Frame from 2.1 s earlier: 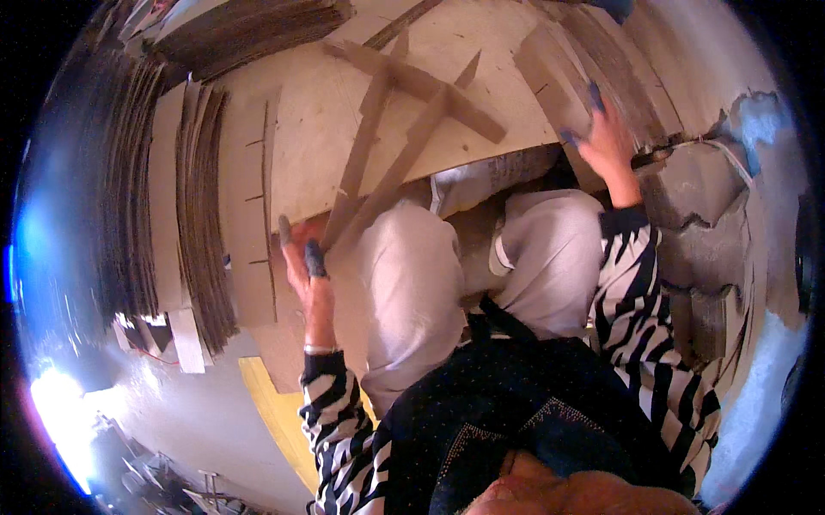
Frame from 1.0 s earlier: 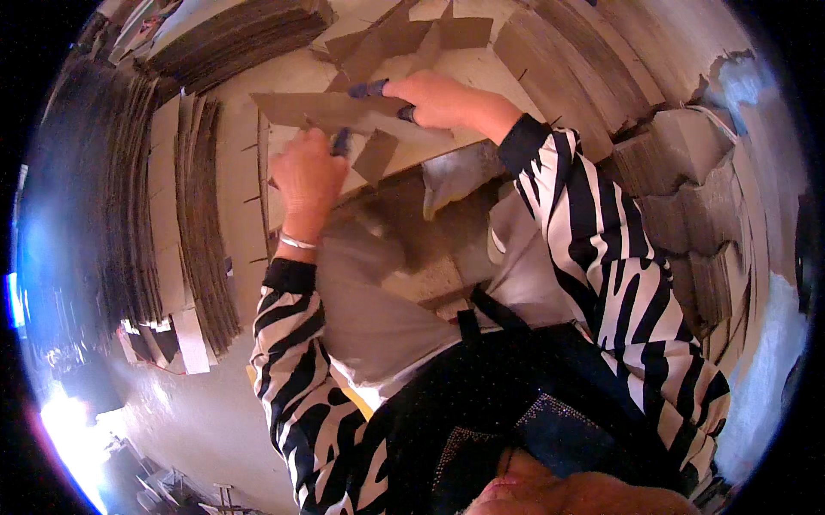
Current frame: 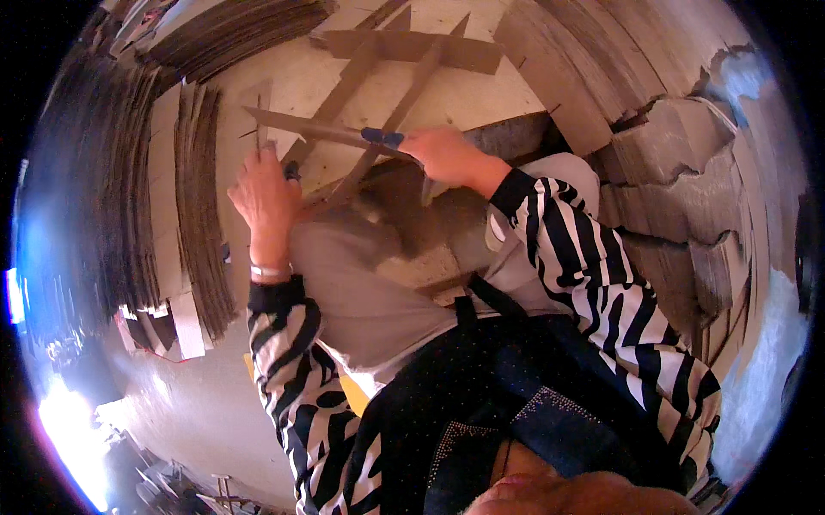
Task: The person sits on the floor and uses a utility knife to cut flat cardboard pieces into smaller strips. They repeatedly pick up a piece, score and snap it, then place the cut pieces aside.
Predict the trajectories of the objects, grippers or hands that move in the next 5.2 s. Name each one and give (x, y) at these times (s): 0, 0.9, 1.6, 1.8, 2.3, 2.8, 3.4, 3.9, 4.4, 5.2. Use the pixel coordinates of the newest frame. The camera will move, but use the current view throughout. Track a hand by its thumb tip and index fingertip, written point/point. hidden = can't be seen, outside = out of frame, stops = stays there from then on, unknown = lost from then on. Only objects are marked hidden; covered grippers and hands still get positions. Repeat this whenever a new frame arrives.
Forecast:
cardboard divider grid: (367, 97) (387, 93) (355, 122) (375, 112) (383, 109) (416, 81) (113, 143) (151, 184) stops
short slotted cardboard strip: (338, 133) (360, 138) (347, 172) (361, 177) (362, 161) hidden hidden hidden hidden hidden
short slotted cardboard strip: (554, 80) (554, 80) (378, 68) (402, 54) (383, 83) hidden hidden hidden hidden hidden
short slotted cardboard strip: hidden hidden (544, 41) (544, 41) (544, 41) (544, 41) (536, 57) (370, 61) (326, 68) (384, 78)
long slotted cardboard strip: (240, 200) (240, 200) (240, 200) (240, 200) (240, 200) (240, 200) (240, 200) (235, 185) (274, 175) (372, 159)
long slotted cardboard strip: hidden hidden hidden hidden hidden hidden hidden hidden (237, 189) (245, 161)
left hand: (274, 185)/(270, 179) (321, 125)/(310, 111) (298, 137)/(293, 125) (318, 125)/(314, 112) (299, 114)/(283, 97) (414, 156)/(399, 110) (130, 233)/(123, 203) (244, 166)/(229, 159) (284, 159)/(280, 160) (284, 141)/(260, 142)
right hand: (404, 164)/(389, 160) (482, 108)/(493, 84) (426, 90)/(418, 67) (474, 91)/(465, 71) (453, 124)/(446, 115) (447, 95)/(441, 88) (598, 101)/(606, 95) (478, 88)/(471, 79) (435, 120)/(423, 110) (445, 116)/(434, 103)

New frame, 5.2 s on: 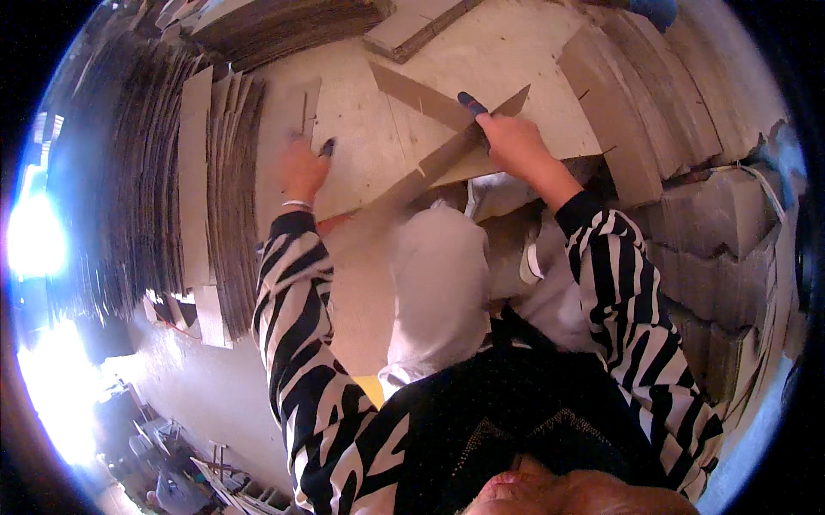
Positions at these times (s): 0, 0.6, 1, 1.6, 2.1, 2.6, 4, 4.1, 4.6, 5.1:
short slotted cardboard strip: (441, 106) (396, 115) (414, 121) (413, 105) (463, 87) (498, 80) (489, 69) (488, 66) (499, 69) (492, 67)
long slotted cardboard strip: (419, 178) (409, 198) (431, 166) (427, 162) (450, 152) (457, 139) (443, 135) (450, 134) (468, 139) (461, 140)
long slotted cardboard strip: (290, 161) (360, 177) (367, 154) (363, 140) (407, 135) (407, 135) (407, 135) (407, 135) (407, 135) (425, 97)
short slotted cardboard strip: (611, 118) (611, 118) (611, 118) (611, 118) (611, 118) (609, 104) (392, 145) (390, 147) (412, 158) (422, 181)
short slotted cardboard strip: hidden hidden hidden hidden hidden hidden (613, 120) (613, 120) (613, 120) (610, 102)
left hand: (331, 145)/(306, 142) (356, 206)/(352, 192) (353, 152)/(361, 146) (347, 131)/(353, 126) (363, 164)/(367, 146) (368, 180)/(364, 162) (387, 203)/(387, 197) (390, 203)/(389, 197) (405, 211)/(405, 199) (374, 132)/(370, 124)
right hand: (494, 140)/(485, 125) (472, 151)/(456, 140) (473, 149)/(448, 133) (470, 142)/(451, 126) (522, 120)/(514, 106) (647, 146)/(651, 119) (451, 174)/(429, 154) (448, 173)/(425, 158) (467, 198)/(458, 183) (642, 143)/(641, 123)

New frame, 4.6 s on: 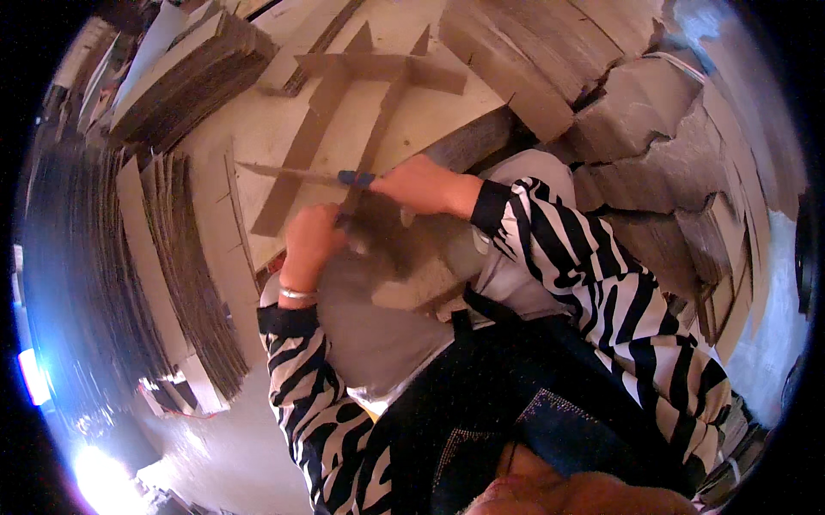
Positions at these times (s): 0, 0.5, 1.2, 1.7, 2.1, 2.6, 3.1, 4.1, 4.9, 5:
short slotted cardboard strip: (380, 68) (378, 69) hidden hidden hidden (367, 99) hidden hidden hidden hidden
long slotted cardboard strip: (374, 142) (371, 146) (356, 175) (358, 185) (351, 188) (351, 189) (358, 186) hidden hidden hidden
long slotted cardboard strip: (307, 139) (314, 118) (283, 147) (284, 160) (290, 159) (292, 157) (292, 158) hidden hidden hidden
short slotted cardboard strip: (329, 178) (349, 195) (329, 207) (328, 212) (333, 209) (337, 197) (336, 208) hidden hidden hidden
short slotted cardboard strip: (505, 71) (493, 56) (330, 82) (329, 122) (326, 116) (335, 121) (331, 130) hidden hidden hidden
short slotted cardboard strip: hidden hidden (346, 20) (344, 66) (344, 66) (344, 66) (344, 66) (344, 66) (335, 114) (328, 120)
cardboard divider grid: hidden hidden hidden hidden hidden hidden hidden (337, 232) (131, 274) (131, 274)
left hand: (338, 228)/(335, 217) (291, 166)/(286, 161) (278, 185)/(277, 177) (278, 182)/(276, 178) (280, 178)/(278, 175) (284, 170)/(280, 171) (291, 170)/(285, 167) (281, 227)/(281, 205) (197, 281)/(179, 263) (222, 243)/(202, 231)
right hand: (390, 195)/(377, 185) (542, 82)/(534, 64) (400, 55)/(412, 44) (406, 114)/(389, 105) (402, 98)/(377, 94) (410, 136)/(394, 129) (410, 136)/(389, 127) (442, 53)/(435, 40) (417, 129)/(402, 117) (410, 136)/(394, 123)

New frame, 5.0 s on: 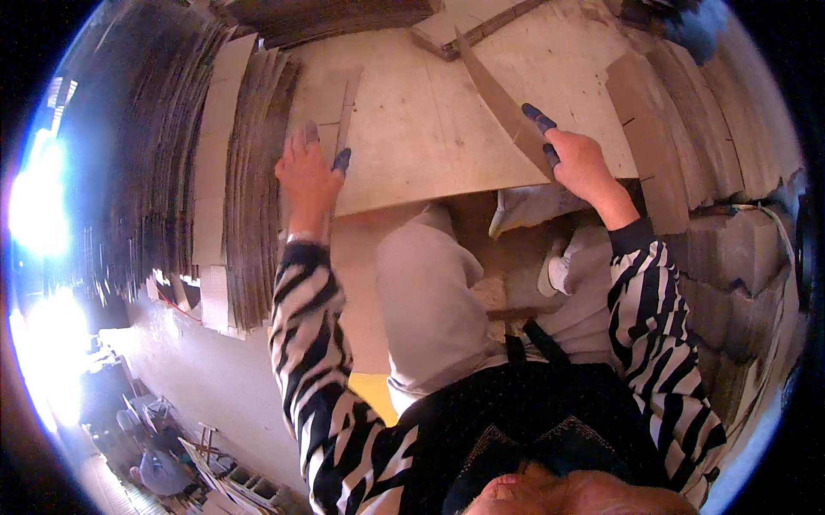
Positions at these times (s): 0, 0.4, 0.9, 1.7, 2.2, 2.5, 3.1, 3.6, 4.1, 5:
short slotted cardboard strip: (503, 106) (500, 118) (428, 116) (469, 114) (439, 118) (466, 126) (535, 102) (540, 94) (545, 86) (546, 79)
long slotted cardboard strip: (322, 167) (366, 187) (425, 178) (456, 195) (454, 184) (472, 182) (495, 161) (457, 162) (451, 187) (507, 146)
long slotted cardboard strip: hidden (310, 179) (310, 179) (352, 188) (389, 161) (412, 155) (446, 148) (432, 123) (415, 137) (447, 112)
short slotted cardboard strip: (648, 139) (648, 139) (648, 139) (648, 139) (648, 139) (648, 139) (641, 126) (561, 95) (480, 128) (454, 156)
left hand: (328, 161)/(313, 140) (382, 208)/(369, 180) (413, 169)/(417, 164) (383, 206)/(359, 188) (375, 158)/(379, 151) (406, 139)/(414, 132) (373, 213)/(355, 190) (388, 149)/(388, 144) (400, 138)/(392, 139) (451, 190)/(452, 180)
right hand: (559, 157)/(550, 139) (548, 163)/(539, 151) (500, 158)/(485, 148) (526, 155)/(514, 137) (511, 160)/(496, 147) (528, 164)/(516, 153) (654, 186)/(672, 161) (593, 145)/(600, 124) (530, 151)/(519, 127) (507, 198)/(496, 183)

